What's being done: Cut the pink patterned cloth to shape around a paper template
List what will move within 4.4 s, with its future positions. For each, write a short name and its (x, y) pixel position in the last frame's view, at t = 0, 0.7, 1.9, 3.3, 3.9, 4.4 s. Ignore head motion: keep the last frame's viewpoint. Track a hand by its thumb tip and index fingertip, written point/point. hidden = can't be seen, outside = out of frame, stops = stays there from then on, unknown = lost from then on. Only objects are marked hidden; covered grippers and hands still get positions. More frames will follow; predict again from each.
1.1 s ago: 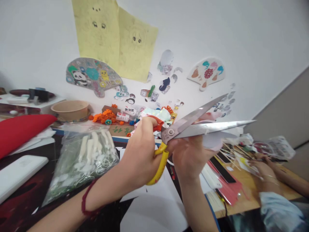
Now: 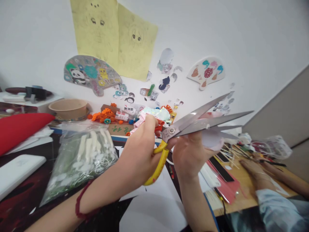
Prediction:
yellow and red handled scissors: (171, 132) (171, 132) (170, 132) (166, 128) (148, 114) (152, 119)
pink patterned cloth with paper template: (212, 136) (214, 137) (214, 135) (216, 132) (190, 128) (184, 129)
left hand: (170, 137)/(159, 134) (169, 138)/(156, 135) (170, 139)/(157, 133) (166, 134)/(149, 132) (169, 129)/(149, 118) (166, 133)/(147, 124)
right hand: (191, 123)/(216, 114) (192, 122)/(217, 115) (191, 120)/(206, 118) (195, 120)/(214, 116) (173, 123)/(176, 126) (165, 125)/(172, 127)

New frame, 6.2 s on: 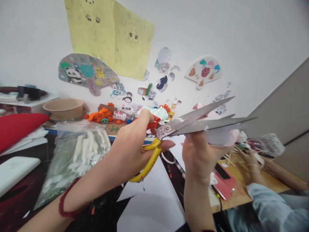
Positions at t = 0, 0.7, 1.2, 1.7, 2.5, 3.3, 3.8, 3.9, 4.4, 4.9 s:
yellow and red handled scissors: (167, 129) (159, 121) (164, 129) (146, 115) (151, 117) (163, 126) (164, 128) stops
pink patterned cloth with paper template: (220, 134) (220, 132) (224, 133) (181, 128) (193, 127) (218, 130) (220, 130) (221, 131) (223, 131) (226, 132)
left hand: (171, 139)/(153, 130) (165, 137)/(149, 126) (165, 140)/(151, 128) (166, 132)/(146, 121) (166, 129)/(148, 125) (166, 139)/(149, 127) (168, 138)/(151, 129) (168, 138)/(151, 129) (169, 140)/(150, 131) (170, 140)/(149, 132)
right hand: (190, 122)/(212, 116) (188, 123)/(198, 123) (189, 124)/(198, 122) (163, 124)/(168, 122) (171, 121)/(177, 122) (186, 117)/(196, 112) (187, 119)/(201, 111) (186, 120)/(198, 112) (190, 120)/(196, 119) (189, 119)/(195, 116)

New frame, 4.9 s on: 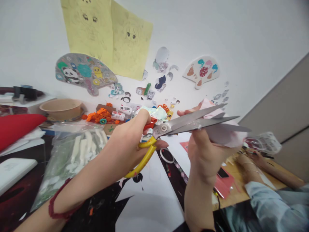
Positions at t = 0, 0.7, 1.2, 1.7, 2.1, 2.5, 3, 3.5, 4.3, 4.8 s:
yellow and red handled scissors: (163, 129) (154, 121) (145, 118) (143, 121) (143, 122) (145, 119) (138, 117) (134, 112) (136, 106) (146, 121)
pink patterned cloth with paper template: (222, 131) (216, 129) (183, 127) (181, 128) (179, 128) (182, 127) (175, 127) (170, 127) (183, 125) (200, 122)
left hand: (168, 140)/(146, 132) (158, 135)/(141, 124) (164, 132)/(144, 122) (163, 133)/(141, 124) (163, 133)/(143, 122) (161, 132)/(143, 123) (163, 131)/(139, 119) (160, 122)/(137, 118) (145, 122)/(129, 109) (148, 135)/(133, 118)
right hand: (186, 118)/(192, 115) (189, 118)/(192, 118) (162, 129)/(171, 121) (160, 127)/(168, 120) (160, 126)/(167, 120) (162, 126)/(170, 122) (157, 130)/(163, 128) (154, 131)/(159, 127) (167, 122)/(172, 125) (180, 119)/(184, 117)

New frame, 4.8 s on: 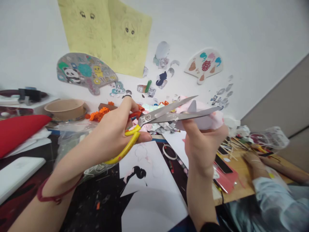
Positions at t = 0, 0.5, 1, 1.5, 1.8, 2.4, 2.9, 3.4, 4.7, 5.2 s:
yellow and red handled scissors: (148, 118) (147, 119) (149, 119) (152, 120) (153, 121) (154, 121) stops
pink patterned cloth with paper template: (203, 117) (203, 116) (194, 114) (198, 114) (200, 115) (202, 115) (203, 115) (205, 116) (207, 117) (208, 117)
left hand: (149, 132)/(135, 116) (148, 132)/(134, 118) (152, 133)/(137, 119) (152, 133)/(138, 120) (151, 136)/(138, 120) (155, 135)/(141, 120) (155, 135)/(141, 119) (154, 135)/(142, 120) (149, 135)/(138, 122) (147, 133)/(139, 122)
right hand: (181, 114)/(186, 112) (183, 110)/(189, 105) (175, 114)/(178, 104) (174, 116)/(179, 107) (175, 117)/(182, 108) (175, 119)/(182, 113) (176, 120)/(185, 112) (177, 122)/(192, 108) (180, 119)/(198, 107) (181, 120)/(199, 109)

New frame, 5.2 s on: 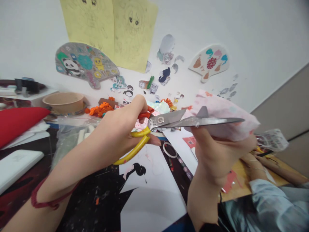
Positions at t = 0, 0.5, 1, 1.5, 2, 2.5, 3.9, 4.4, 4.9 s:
pink patterned cloth with paper template: (221, 117) (222, 117) (225, 118) (224, 117) (226, 118) (227, 119) (225, 120) (228, 120) (229, 121)
right hand: (188, 118)/(211, 107) (187, 120)/(208, 107) (191, 118)/(212, 107) (190, 118)/(213, 109) (190, 117)/(219, 103) (189, 120)/(219, 108) (190, 122)/(211, 115) (190, 122)/(216, 109) (191, 123)/(217, 114)

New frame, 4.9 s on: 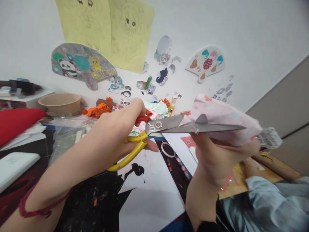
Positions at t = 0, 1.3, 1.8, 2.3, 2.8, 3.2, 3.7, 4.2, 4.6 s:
yellow and red handled scissors: (158, 125) hidden (145, 113) (139, 111) (140, 111) (139, 108) (149, 114) (134, 105) (145, 112)
pink patterned cloth with paper template: (221, 120) (215, 119) (183, 124) (179, 127) (178, 128) (184, 126) (183, 126) (175, 127) (174, 127)
right hand: (186, 123)/(210, 114) (190, 119)/(201, 114) (164, 130)/(174, 129) (163, 132)/(171, 133) (163, 138)/(172, 138) (167, 133)/(176, 135) (166, 127)/(176, 135) (162, 135)/(171, 140) (163, 132)/(174, 140)

